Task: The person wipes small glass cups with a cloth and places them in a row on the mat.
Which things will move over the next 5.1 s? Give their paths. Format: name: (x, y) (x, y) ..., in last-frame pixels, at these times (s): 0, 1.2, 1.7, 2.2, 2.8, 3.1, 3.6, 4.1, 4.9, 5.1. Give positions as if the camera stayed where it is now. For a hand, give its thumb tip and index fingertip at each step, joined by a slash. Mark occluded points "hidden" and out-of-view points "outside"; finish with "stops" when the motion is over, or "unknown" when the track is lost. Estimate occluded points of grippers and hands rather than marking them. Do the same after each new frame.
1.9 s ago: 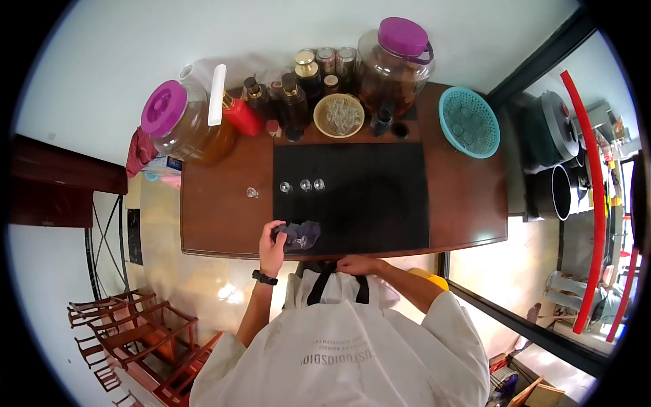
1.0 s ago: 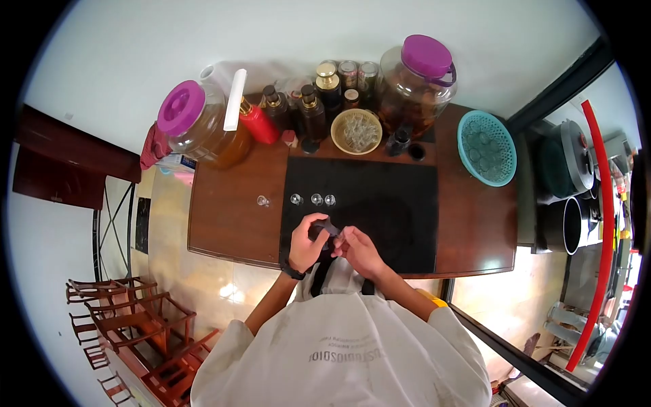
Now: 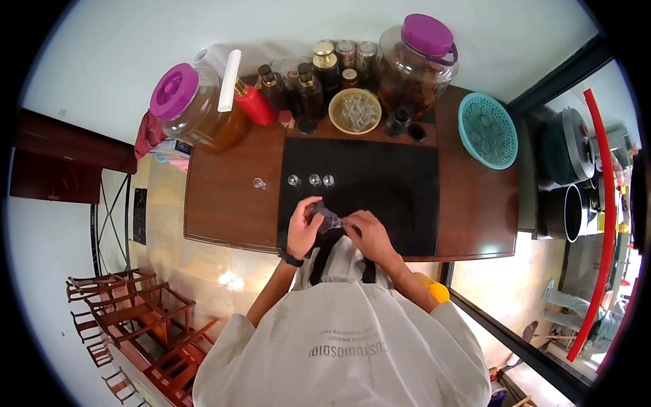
dark gray cloth: (324, 217) (319, 221) (320, 222) (318, 219) (318, 214) (336, 220) (333, 218) (322, 212) (362, 214) (360, 207)
small clear glass cup: (338, 223) (341, 179) stops
small clear glass cup: hidden hidden hidden (360, 123) (353, 204) (339, 225) (339, 230) (346, 233) (360, 237) (363, 246)
left hand: (322, 216)/(319, 199) (312, 227)/(309, 216) (310, 225)/(309, 216) (307, 224)/(307, 215) (306, 217)/(308, 201) (346, 241)/(339, 206) (346, 248)/(345, 209) (348, 241)/(352, 214) (369, 253)/(374, 223) (369, 268)/(378, 239)
right hand: (348, 227)/(348, 223) (342, 183)/(345, 178) (357, 132)/(362, 129) (356, 128)/(363, 127) (352, 201)/(357, 191) (340, 220)/(341, 208) (341, 221)/(340, 208) (318, 251)/(303, 236) (352, 221)/(339, 218) (373, 201)/(350, 203)

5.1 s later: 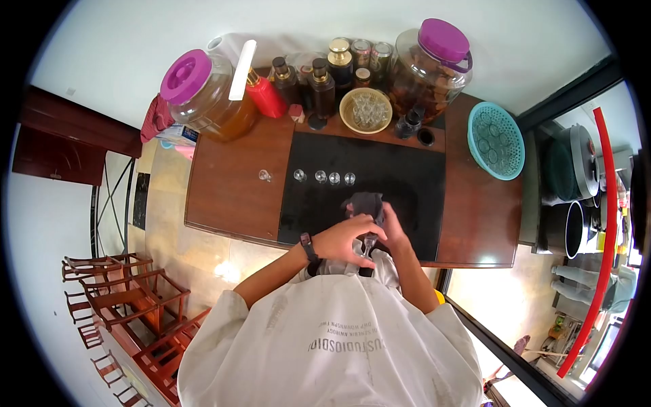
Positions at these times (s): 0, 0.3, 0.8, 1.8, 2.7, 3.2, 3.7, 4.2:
dark gray cloth: (365, 207) (342, 198) (351, 193) (340, 210) (356, 209) (354, 207) stops
small clear glass cup: (366, 245) (376, 260) (368, 247) (348, 235) (350, 223) (355, 216) (358, 214) (349, 220)
left hand: (370, 268)/(381, 240) (374, 283)/(394, 260) (368, 266)/(381, 244) (355, 189)/(345, 179) (353, 233)/(359, 203) (349, 217)/(348, 197) (344, 216)/(341, 199) (338, 220)/(334, 204)
right hand: (378, 201)/(355, 201) (353, 213)/(347, 213) (364, 191)/(361, 200) (345, 239)/(348, 230) (354, 226)/(353, 223) (358, 223)/(362, 221) (361, 219)/(358, 225) (355, 231)/(353, 230)

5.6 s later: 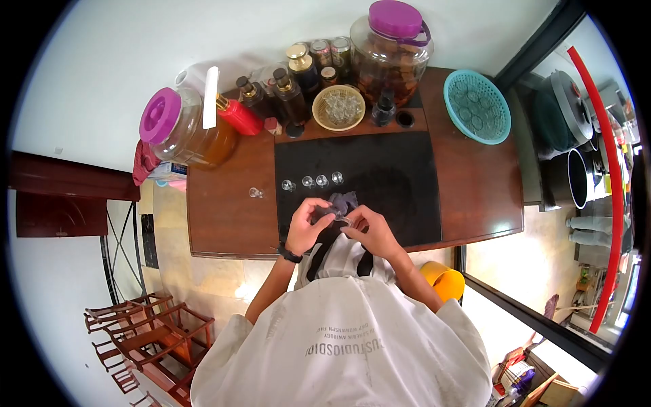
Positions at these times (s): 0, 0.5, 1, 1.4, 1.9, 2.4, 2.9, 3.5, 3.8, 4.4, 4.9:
left hand: (332, 219)/(326, 206) (333, 222)/(328, 210) (333, 221)/(327, 203) (338, 223)/(336, 208) (339, 222)/(338, 208) (339, 225)/(337, 210) (340, 226)/(337, 213) (340, 229)/(337, 213) (342, 228)/(339, 212) (345, 227)/(341, 207) (340, 223)/(336, 209)
right hand: (344, 229)/(351, 223) (346, 229)/(353, 222) (352, 222)/(355, 216) (348, 223)/(351, 219) (349, 224)/(355, 217) (352, 225)/(355, 217) (354, 229)/(356, 218) (351, 233)/(354, 220) (353, 224)/(356, 218) (354, 215)/(353, 214) (352, 223)/(356, 215)

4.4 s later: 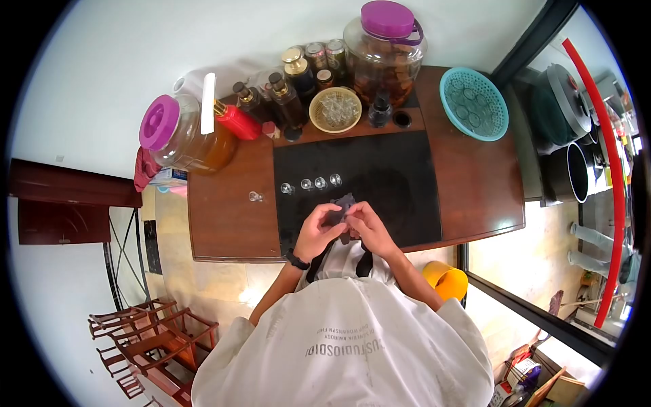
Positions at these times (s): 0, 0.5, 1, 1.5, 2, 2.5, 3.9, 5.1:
right hand: (351, 215)/(350, 215) (349, 223)/(353, 216) stops

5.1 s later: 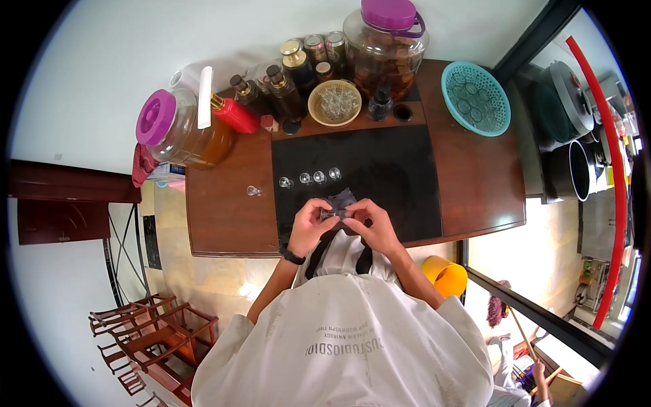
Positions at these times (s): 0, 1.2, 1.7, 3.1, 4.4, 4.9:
small clear glass cup: (337, 214) (344, 218) (342, 220) (363, 191) (355, 172) (355, 172)
left hand: (336, 221)/(329, 208) (333, 222)/(330, 208) (332, 224)/(328, 209) (322, 231)/(320, 228) (324, 228)/(321, 224) (324, 228)/(322, 223)
right hand: (347, 221)/(351, 211) (352, 227)/(355, 212) (349, 226)/(352, 214) (361, 198)/(364, 185) (356, 182)/(360, 170) (368, 163)/(368, 155)

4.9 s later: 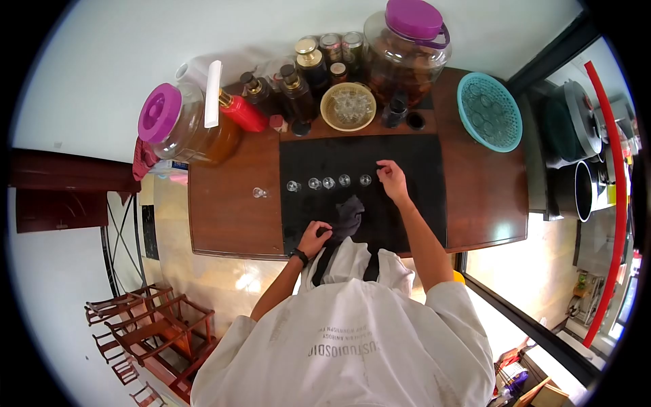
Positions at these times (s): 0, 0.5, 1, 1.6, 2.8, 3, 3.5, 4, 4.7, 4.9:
dark gray cloth: (347, 218) (347, 218) (347, 218) (338, 221) (329, 232) (328, 233) (334, 233) (338, 228) stops
small clear glass cup: hidden (348, 117) (349, 126) (338, 217) (338, 226) (338, 227) (339, 233) stops
left hand: (330, 234)/(329, 229) (329, 233)/(329, 228) (328, 231)/(327, 225) (333, 227)/(332, 211) (322, 230)/(318, 213) (318, 232)/(324, 217) (329, 235)/(337, 224) stops
right hand: (378, 171)/(379, 163) (350, 122)/(350, 114) (355, 125)/(359, 124) (350, 215)/(348, 202) (352, 226)/(350, 218) (352, 230)/(352, 219) (348, 238)/(348, 225) (342, 236)/(348, 231) (348, 229)/(347, 251) (345, 233)/(344, 249)

